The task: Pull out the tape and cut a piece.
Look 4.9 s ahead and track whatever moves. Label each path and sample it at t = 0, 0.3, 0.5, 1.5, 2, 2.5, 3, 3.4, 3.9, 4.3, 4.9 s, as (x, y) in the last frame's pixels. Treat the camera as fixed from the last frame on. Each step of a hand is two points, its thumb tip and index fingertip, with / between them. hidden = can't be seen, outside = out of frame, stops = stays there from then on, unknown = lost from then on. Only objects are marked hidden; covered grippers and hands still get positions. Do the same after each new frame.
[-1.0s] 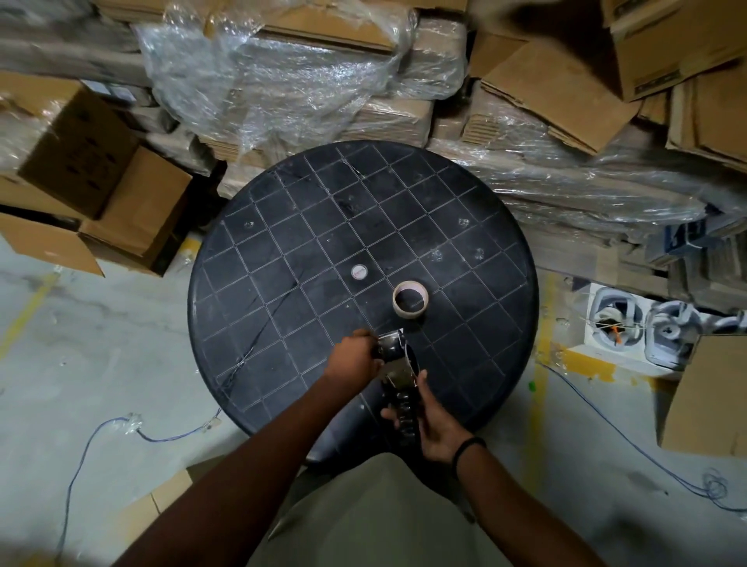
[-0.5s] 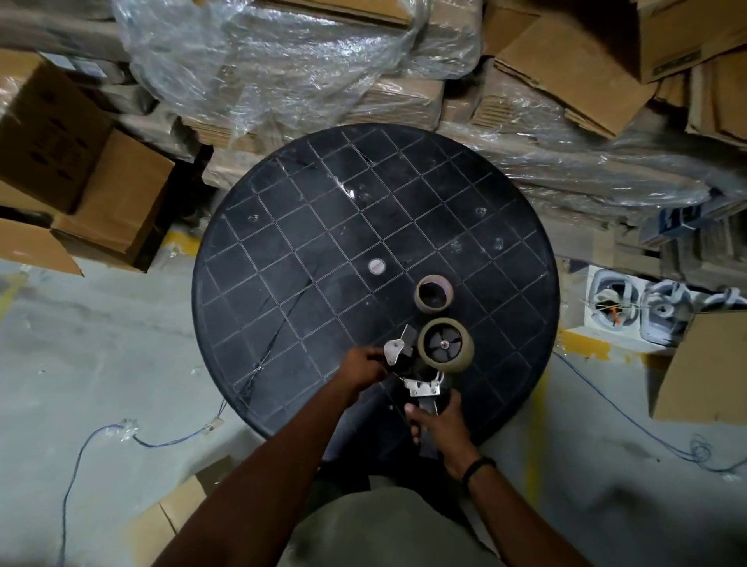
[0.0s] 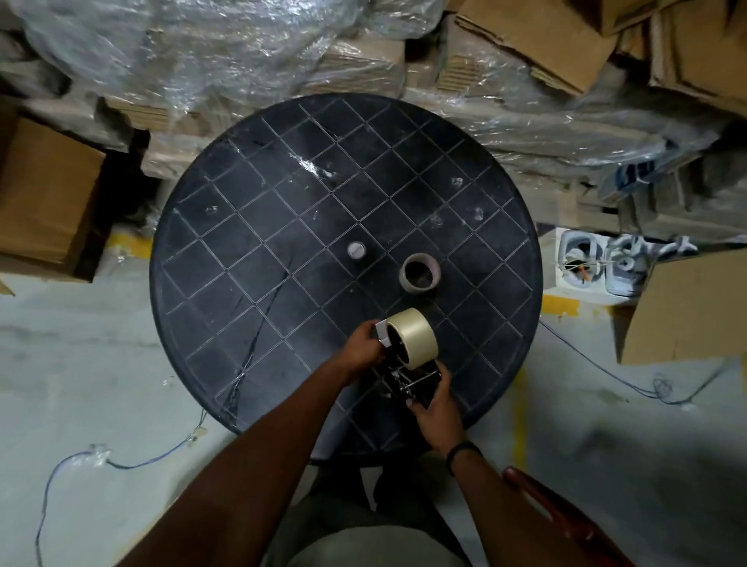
handheld tape dispenser with tape roll: (410, 354) (414, 368) (415, 371) (415, 386) (448, 483) (449, 478) (473, 521) (458, 436) (428, 386) (389, 333) (363, 301)
left hand: (391, 348)/(388, 330) (398, 363)/(386, 322) (391, 435)/(371, 375) (391, 428)/(379, 377) (398, 435)/(400, 375) (402, 431)/(403, 375) (399, 444)/(401, 376) (408, 425)/(407, 402) (376, 364)/(390, 348) (351, 311)/(365, 311) (335, 298)/(344, 293)
right hand: (408, 404)/(432, 361) (410, 414)/(434, 378) (421, 423)/(439, 385) (419, 435)/(424, 442) (455, 529)/(456, 531) (455, 524)/(456, 523) outside (461, 507)/(468, 523) (439, 454)/(433, 468) (424, 396)/(436, 351) (419, 323)/(408, 289)

